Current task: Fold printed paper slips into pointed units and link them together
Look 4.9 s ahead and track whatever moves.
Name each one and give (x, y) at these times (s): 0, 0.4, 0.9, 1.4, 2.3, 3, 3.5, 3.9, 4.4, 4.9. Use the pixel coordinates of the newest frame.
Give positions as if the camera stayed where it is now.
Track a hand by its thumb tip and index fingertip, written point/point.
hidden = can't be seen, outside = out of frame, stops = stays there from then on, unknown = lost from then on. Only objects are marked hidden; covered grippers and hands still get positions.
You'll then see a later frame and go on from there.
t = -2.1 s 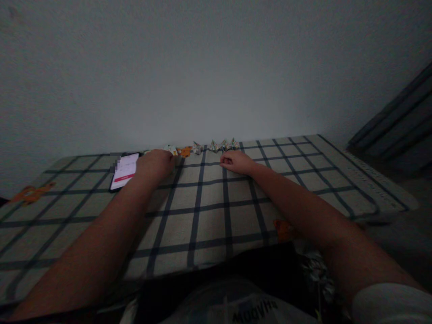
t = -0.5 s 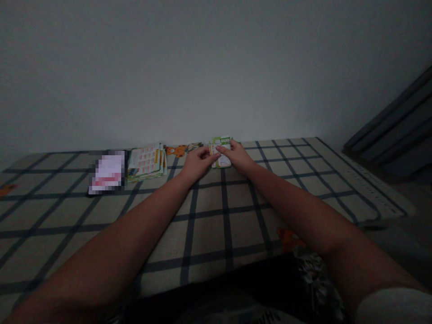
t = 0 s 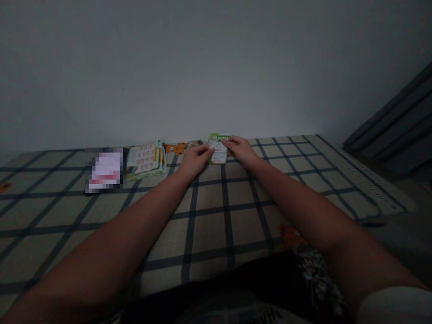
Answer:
green and white printed paper slip: (219, 149) (218, 148) (219, 148) (216, 146) (215, 145) (213, 141) (211, 140) (216, 145) (216, 147) (217, 149)
left hand: (216, 150)/(216, 152) (216, 150)/(216, 153) (216, 149)/(216, 153) (214, 146)/(214, 150) (211, 146)/(212, 149) (208, 142)/(207, 144) (205, 142)/(206, 142) (210, 146)/(211, 148) stops
right hand: (218, 140)/(224, 144) (221, 139)/(222, 143) (221, 138)/(224, 144) (220, 140)/(222, 143) (221, 144)/(224, 147) (221, 147)/(222, 147) (221, 149)/(222, 147) (220, 143)/(224, 143) stops

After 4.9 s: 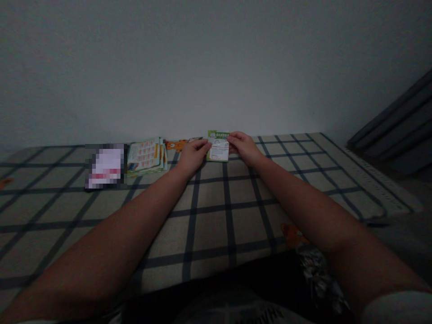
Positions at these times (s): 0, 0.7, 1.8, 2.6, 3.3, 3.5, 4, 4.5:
green and white printed paper slip: (218, 147) (218, 150) (215, 143) (212, 138) (215, 139) (216, 141) (215, 143) (219, 151)
left hand: (214, 144)/(215, 145) (213, 145)/(214, 144) (210, 142)/(209, 142) (208, 143)/(203, 136) (209, 138)/(205, 140) (215, 142)/(206, 139) (217, 148)/(207, 143) (219, 150)/(215, 150)
right hand: (224, 138)/(228, 138) (224, 136)/(227, 138) (223, 142)/(222, 138) (222, 148)/(220, 141) (219, 143)/(222, 147) stops

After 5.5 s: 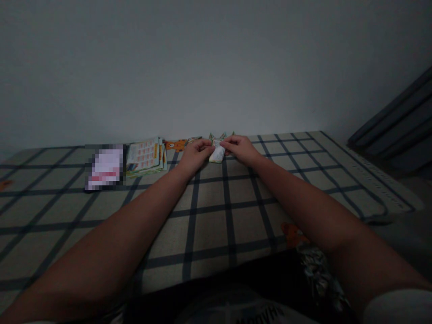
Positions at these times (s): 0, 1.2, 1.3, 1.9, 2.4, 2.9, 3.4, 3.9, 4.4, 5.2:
green and white printed paper slip: (217, 153) (215, 151) (216, 151) (219, 155) (220, 156) (218, 149) (219, 146) (216, 145) (215, 141) (216, 146)

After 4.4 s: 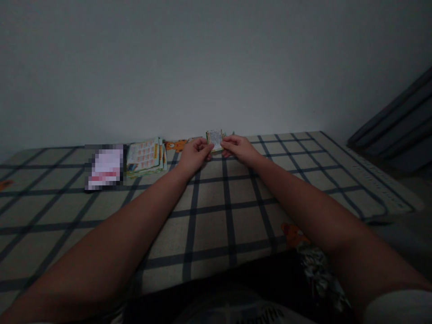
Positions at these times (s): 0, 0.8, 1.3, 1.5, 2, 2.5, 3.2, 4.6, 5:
green and white printed paper slip: (215, 141) (216, 146) (216, 151) (219, 152) (217, 154) (219, 158) (217, 152) stops

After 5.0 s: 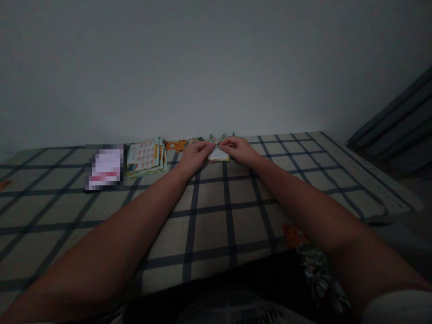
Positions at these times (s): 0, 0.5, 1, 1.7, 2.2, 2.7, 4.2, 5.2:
green and white printed paper slip: (219, 154) (219, 152) (220, 148) (219, 144) (218, 140) (218, 140) (216, 143) (215, 146)
left hand: (218, 145)/(215, 150) (218, 144)/(218, 149) (217, 146)/(218, 144) (215, 144)/(215, 145) (212, 148)/(218, 142) (211, 149)/(217, 142) (211, 146)/(215, 137) (207, 145)/(213, 140)
right hand: (218, 148)/(220, 149) (219, 146)/(220, 146) (220, 143)/(221, 144) (222, 143)/(221, 139) (226, 142)/(225, 140) (226, 142)/(225, 141) (225, 145)/(223, 143) (223, 147)/(222, 145)

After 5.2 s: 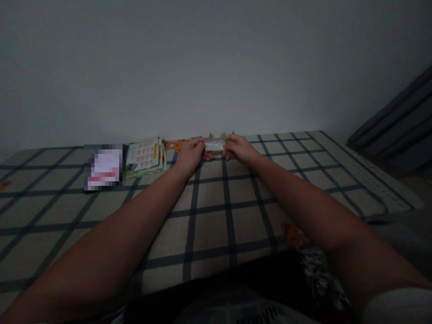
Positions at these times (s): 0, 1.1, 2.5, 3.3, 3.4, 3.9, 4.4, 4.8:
left hand: (207, 144)/(212, 139) (208, 142)/(214, 138) (214, 143)/(214, 147) (215, 145)/(216, 146) (214, 144)/(215, 145) (215, 145)/(217, 144) (220, 147)/(219, 142) (220, 146)/(220, 142)
right hand: (223, 147)/(221, 144) (223, 147)/(221, 145) (220, 142)/(219, 144) (221, 141)/(221, 138) (219, 145)/(220, 135) (214, 158)/(218, 151) (219, 142)/(220, 146) (219, 140)/(221, 145)

